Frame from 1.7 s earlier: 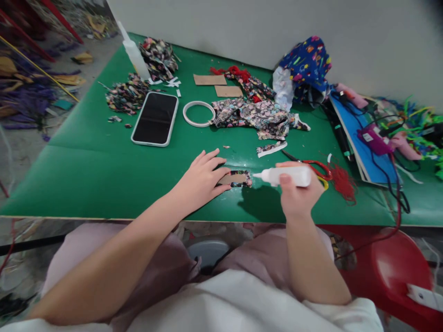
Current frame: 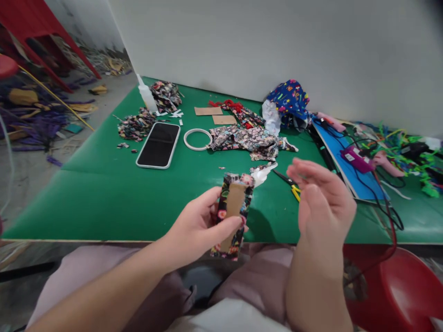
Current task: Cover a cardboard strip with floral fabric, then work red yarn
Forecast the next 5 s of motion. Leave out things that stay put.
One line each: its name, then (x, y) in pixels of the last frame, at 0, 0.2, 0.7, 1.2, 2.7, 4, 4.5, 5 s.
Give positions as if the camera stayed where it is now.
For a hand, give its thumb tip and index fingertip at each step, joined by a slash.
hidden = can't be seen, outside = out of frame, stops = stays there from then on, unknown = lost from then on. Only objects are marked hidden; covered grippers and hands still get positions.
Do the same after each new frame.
floral fabric-covered cardboard strip: (233, 216) (241, 220) (240, 227) (229, 238) (225, 237) (218, 241) (209, 198) (211, 200)
left hand: (243, 217)/(237, 209) (251, 227)/(248, 216) (255, 224)/(254, 206) (249, 228)/(250, 221) (232, 240)/(237, 249) (232, 237)/(235, 245) (211, 205)/(214, 188) (214, 211)/(217, 197)
right hand: (303, 185)/(302, 168) (293, 207)/(256, 187) (307, 189)/(241, 186) (279, 255)/(234, 187) (237, 188)/(245, 210) (230, 191)/(243, 209) (247, 186)/(244, 201) (238, 194)/(237, 202)

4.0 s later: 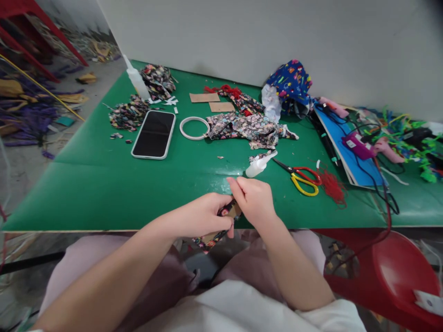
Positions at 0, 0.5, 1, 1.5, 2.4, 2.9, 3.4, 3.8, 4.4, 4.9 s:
floral fabric-covered cardboard strip: (218, 228) (208, 187) (211, 189) (211, 190) (184, 170) (181, 169) (181, 172) stops
left hand: (232, 224)/(235, 231) (210, 194)/(213, 177) (213, 200)/(216, 186) (215, 200)/(216, 189) (186, 178)/(189, 170) (184, 179)/(188, 168) (180, 180)/(182, 171) (180, 180)/(183, 172) (181, 178)/(182, 173) (176, 182)/(183, 173)
right hand: (229, 179)/(242, 197) (246, 174)/(243, 189) (237, 183)/(236, 190) (236, 184)/(235, 193) (231, 186)/(230, 190) (195, 182)/(187, 166) (201, 176)/(191, 155) (191, 185)/(182, 167) (191, 186)/(182, 167) (186, 185)/(182, 167)

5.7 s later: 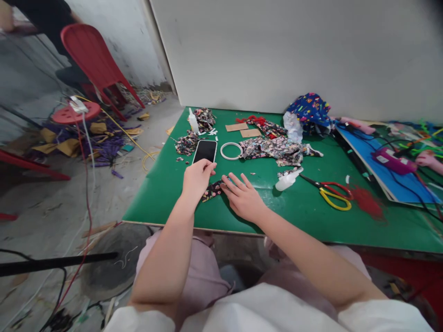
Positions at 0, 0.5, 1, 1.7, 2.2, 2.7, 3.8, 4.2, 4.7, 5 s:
floral fabric-covered cardboard strip: (214, 190) (216, 189) (223, 185) (228, 180) (241, 200) (250, 206) stops
left hand: (215, 164)/(215, 171) (184, 168)/(180, 152) (224, 191)/(225, 183) (224, 174)/(227, 167) (223, 161)/(236, 176) (246, 178)/(241, 194) (250, 183)/(245, 195) (248, 179)/(246, 193) (249, 179)/(246, 193) (250, 180)/(249, 189)
right hand: (230, 199)/(220, 187) (257, 174)/(252, 164) (251, 175)/(248, 165) (245, 175)/(238, 181) (242, 193)/(245, 202) (251, 200)/(267, 206) (251, 203)/(267, 210) (252, 199)/(267, 207) stops

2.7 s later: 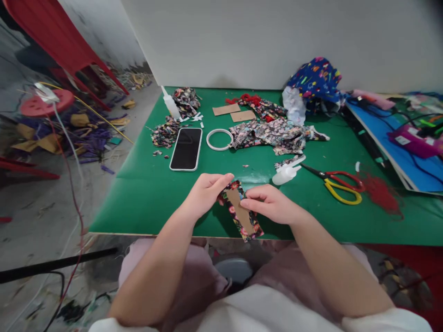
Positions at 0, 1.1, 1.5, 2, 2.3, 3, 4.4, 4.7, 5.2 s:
white glue bottle: (284, 175) (284, 175) (284, 175) (284, 175) (284, 175) (284, 175) (284, 175) (283, 177) (309, 157)
floral fabric-covered cardboard strip: (239, 210) (242, 213) (243, 210) (243, 210) (243, 209) (243, 206) (241, 196) (233, 184) (184, 202)
left hand: (234, 176)/(228, 195) (238, 182)/(233, 196) (236, 177)/(234, 194) (236, 177)/(235, 193) (238, 178)/(239, 189) (237, 177)/(240, 187) (226, 173)/(229, 169) (224, 170)/(220, 167) (199, 180)/(190, 186)
right hand: (240, 203)/(260, 210) (240, 208)/(260, 215) (241, 203)/(260, 212) (241, 202)/(260, 211) (240, 201)/(258, 211) (241, 199)/(254, 210) (241, 192)/(253, 202) (282, 178)/(285, 170) (305, 162)/(331, 128)

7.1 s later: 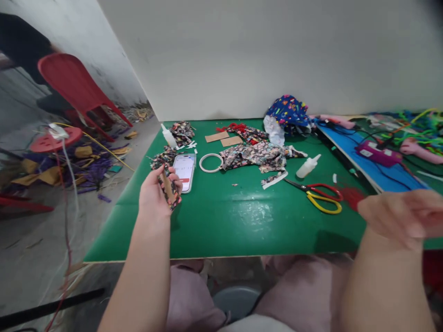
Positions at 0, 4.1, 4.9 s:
floral fabric-covered cardboard strip: (168, 187) (169, 192) (188, 206)
scissors with red and yellow handles: (315, 194) (313, 192) (291, 199)
left hand: (165, 167)/(167, 166) (158, 166)/(169, 167) (194, 180)/(195, 181)

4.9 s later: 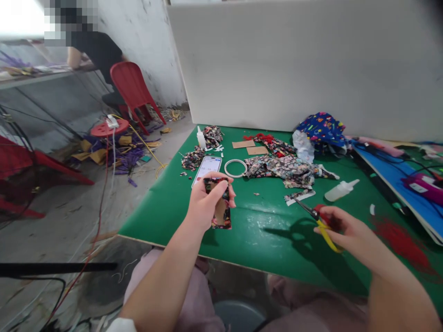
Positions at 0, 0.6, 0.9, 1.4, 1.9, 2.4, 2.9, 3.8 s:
floral fabric-covered cardboard strip: (219, 205) (249, 223) (251, 224) (254, 219) (256, 220) (258, 193) (255, 182) (215, 188)
scissors with red and yellow handles: (321, 221) (291, 204) (289, 208) (293, 209) (289, 215) (316, 208) (297, 214) (284, 226)
left hand: (228, 182)/(229, 183) (250, 198)/(265, 189) (261, 199)/(268, 195) (264, 205)/(260, 214) (262, 206)/(263, 208) (257, 213)/(273, 215) (266, 209)/(260, 194) (251, 211)/(247, 205)
right hand: (316, 229)/(318, 216) (266, 209)/(277, 209) (263, 211)/(274, 213) (268, 208)/(280, 211) (268, 214)/(278, 212) (279, 212)/(293, 216) (272, 212)/(286, 215) (269, 243)/(287, 222)

